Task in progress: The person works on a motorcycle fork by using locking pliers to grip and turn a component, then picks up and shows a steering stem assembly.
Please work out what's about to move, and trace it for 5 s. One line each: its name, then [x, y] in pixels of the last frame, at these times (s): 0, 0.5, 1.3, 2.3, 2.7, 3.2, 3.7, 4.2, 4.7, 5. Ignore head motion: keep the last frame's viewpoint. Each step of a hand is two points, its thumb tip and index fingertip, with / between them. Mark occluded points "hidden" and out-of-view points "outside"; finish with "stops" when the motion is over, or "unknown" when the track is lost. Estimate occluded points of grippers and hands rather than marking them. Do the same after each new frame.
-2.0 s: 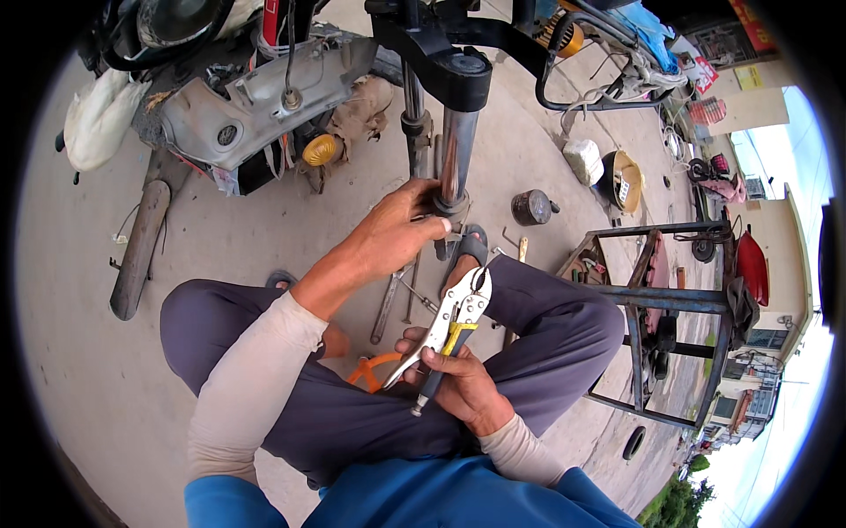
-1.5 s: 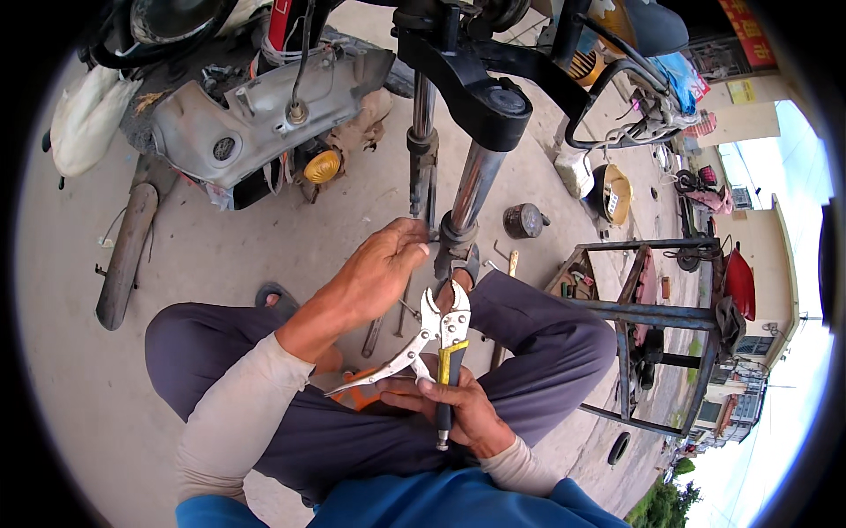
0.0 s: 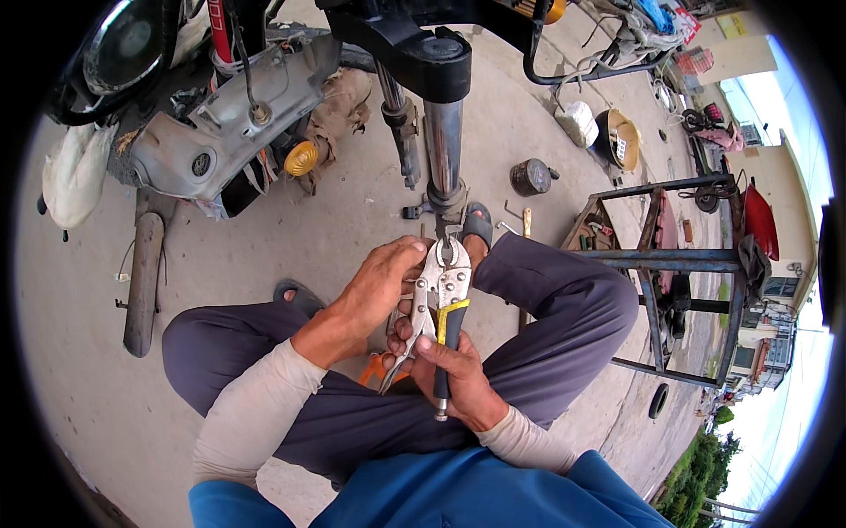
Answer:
locking pliers with black and yellow handle: [440, 306] [543, 306] [566, 297] [548, 289] [567, 284] [560, 286] [557, 278] [541, 270] [544, 300] [515, 312]
left hand: [417, 246]/[438, 258] [438, 281]/[418, 285] [494, 360]/[470, 352] [476, 362]/[456, 350] [500, 348]/[487, 374] [490, 353]/[468, 345] [490, 342]/[474, 383] [490, 359]/[467, 385] [490, 355]/[453, 373] [508, 300]/[496, 313]
right hand: [426, 339]/[405, 308] [537, 329]/[513, 274] [547, 296]/[552, 258] [521, 294]/[533, 259] [544, 292]/[549, 247] [528, 295]/[554, 250] [534, 300]/[543, 243] [517, 284]/[520, 241] [529, 309]/[508, 285] [506, 335]/[475, 325]

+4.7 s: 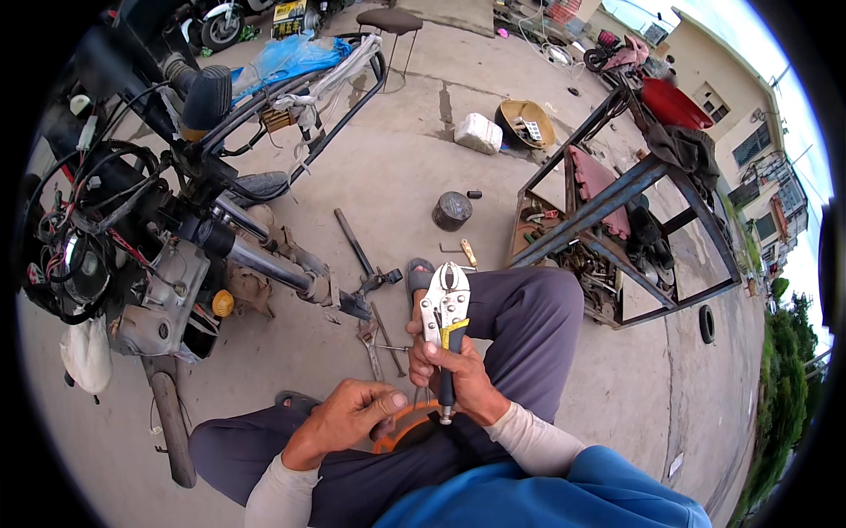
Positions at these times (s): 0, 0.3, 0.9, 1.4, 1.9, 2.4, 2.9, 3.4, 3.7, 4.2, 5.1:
locking pliers with black and yellow handle: [447, 327] [416, 352] [391, 338] [363, 339] [347, 331] [350, 351] [348, 383] [346, 387] [363, 387] [369, 400] [374, 372]
left hand: [405, 396]/[392, 421] [390, 346]/[404, 358] [391, 342]/[394, 316] [384, 371]/[370, 341] [367, 362]/[361, 324] [368, 384]/[362, 340] [361, 413]/[368, 392] [355, 409]/[362, 395] [368, 409]/[376, 401] [365, 406]/[375, 403] [342, 366]/[361, 368]
right hand: [429, 343]/[411, 329] [412, 374]/[392, 375] [433, 409]/[418, 388] [435, 391]/[420, 367] [433, 392]/[440, 374] [439, 394]/[437, 411] [425, 428]/[431, 428] [429, 421]/[431, 443] [446, 414]/[426, 435] [392, 432]/[368, 424] [372, 400]/[364, 410]

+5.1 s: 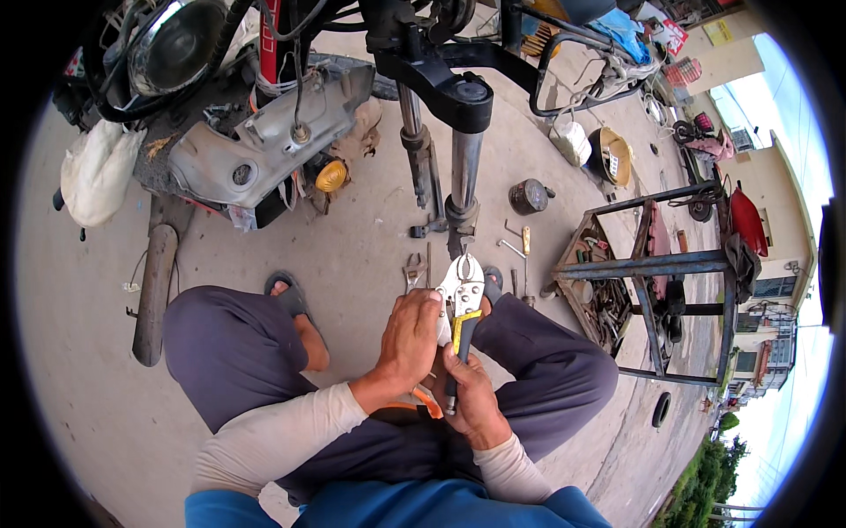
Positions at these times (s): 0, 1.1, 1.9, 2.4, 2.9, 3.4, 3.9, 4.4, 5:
locking pliers with black and yellow handle: [460, 317] [449, 306] [473, 304] [458, 308] [448, 304] [437, 299] [423, 297] [454, 310] [462, 321]
left hand: [431, 298]/[437, 306] [435, 229]/[418, 216] [484, 201]/[480, 211] [478, 192]/[473, 214] [476, 191]/[474, 213] [478, 192]/[475, 209] [480, 192]/[474, 212] [495, 212]/[482, 204] [474, 281]/[448, 213]
right hand: [450, 344]/[433, 351] [441, 340]/[415, 331] [474, 338]/[455, 343] [443, 339]/[434, 346] [425, 334]/[419, 340] [405, 326]/[402, 337] [387, 314]/[384, 328] [435, 340]/[422, 322] [432, 348]/[421, 329]

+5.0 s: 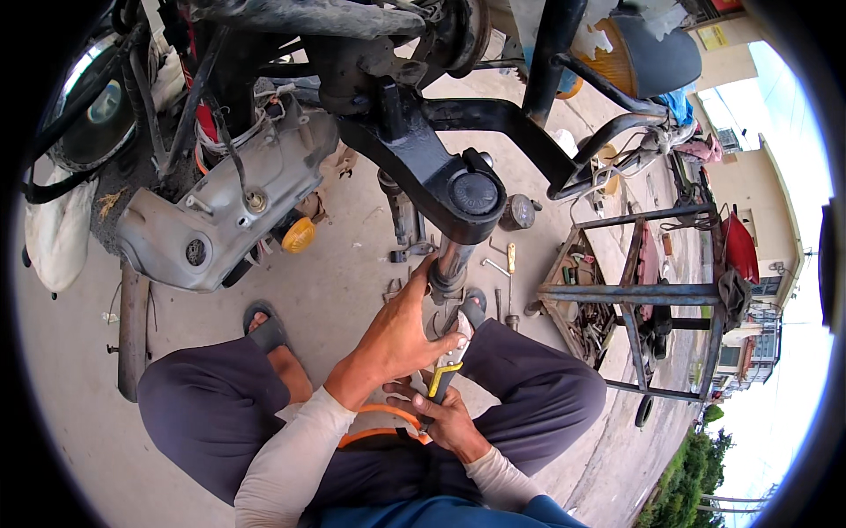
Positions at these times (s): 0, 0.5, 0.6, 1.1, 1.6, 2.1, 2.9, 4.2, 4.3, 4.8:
locking pliers with black and yellow handle: [446, 366] [450, 360] [451, 359] [460, 347] [507, 334] [670, 289] [612, 164] [582, 133] [574, 139] [500, 177]
left hand: [459, 335]/[431, 258] [452, 322]/[436, 266] [448, 320]/[437, 267] [414, 303]/[421, 277] [413, 297]/[404, 263] [421, 309]/[406, 289] [467, 274]/[416, 256] [366, 216]/[330, 245] [364, 220]/[326, 242] [366, 219]/[333, 232]
right hand: [415, 395]/[403, 371] [429, 390]/[418, 376] [430, 386]/[419, 374] [446, 371]/[435, 360] [502, 356]/[482, 343] [654, 314]/[645, 252] [618, 179]/[599, 150] [599, 180]/[553, 133] [594, 194]/[545, 149] [528, 232]/[488, 211]

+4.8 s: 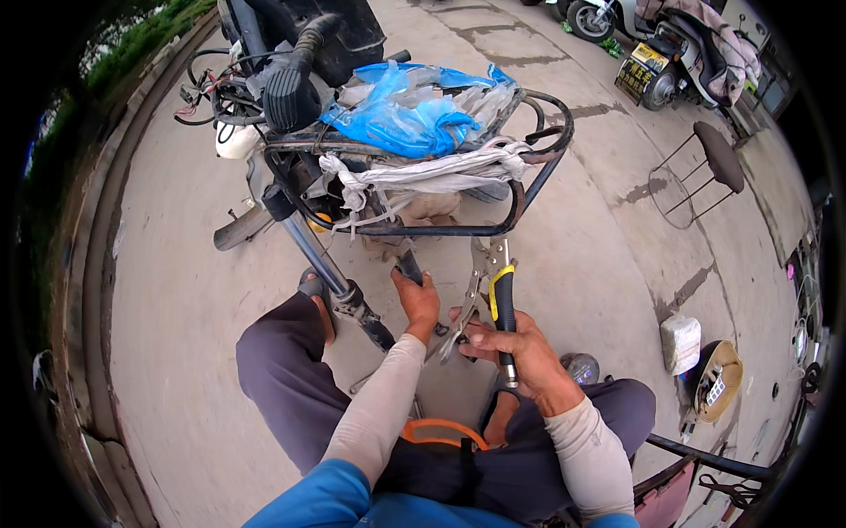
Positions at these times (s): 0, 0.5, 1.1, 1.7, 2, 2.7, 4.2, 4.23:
locking pliers with black and yellow handle: [493, 280] [476, 279] [467, 272] [481, 292] [491, 291] [457, 281] [459, 273] [459, 272]
left hand: [425, 274]/[397, 266] [429, 279]/[408, 266] [447, 302]/[420, 285] [441, 352]/[437, 332] [461, 356]/[461, 335] [457, 340]/[452, 331] [461, 332]/[469, 332] [459, 332]/[467, 331]
right hand: [478, 342]/[471, 308] [471, 335]/[462, 296] [464, 323]/[453, 288] [472, 353]/[457, 308] [485, 353]/[472, 309] [460, 319]/[451, 298] [468, 288]/[463, 293] [469, 286]/[463, 294]

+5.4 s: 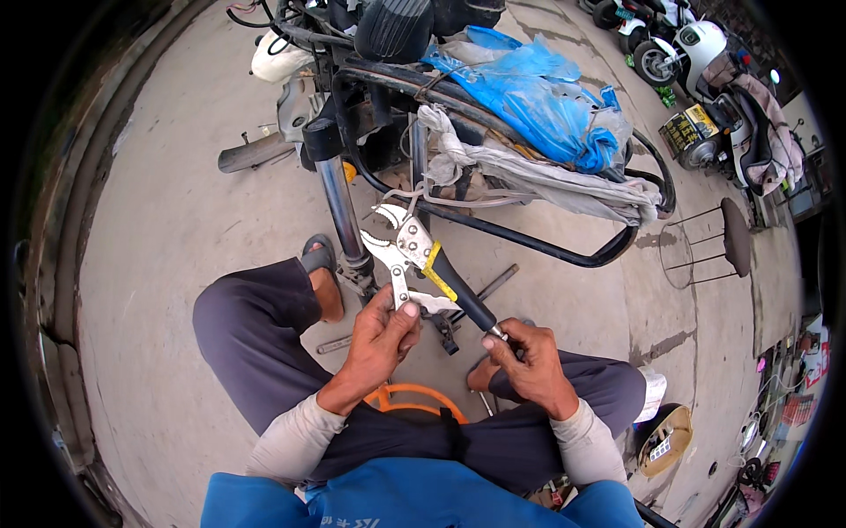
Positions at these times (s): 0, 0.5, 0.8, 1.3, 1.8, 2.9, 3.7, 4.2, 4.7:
locking pliers with black and yellow handle: [423, 264] [410, 287] [408, 302] [395, 299] [387, 297] [389, 294] [395, 295] [386, 296] [384, 295]
left hand: [415, 303]/[420, 306] [419, 326]/[450, 293] [431, 339]/[451, 305] [418, 330]/[436, 298] [410, 321]/[427, 298] [395, 302]/[429, 298] [407, 309]/[434, 300] [400, 306]/[425, 295] [399, 308]/[424, 296]
right hand: [485, 341]/[493, 347] [488, 344]/[480, 374] [497, 358]/[492, 390] [474, 355]/[478, 356] [466, 363]/[469, 366] [470, 371]/[468, 383] [468, 368]/[469, 372] [468, 362]/[471, 363] [466, 366]/[467, 360]

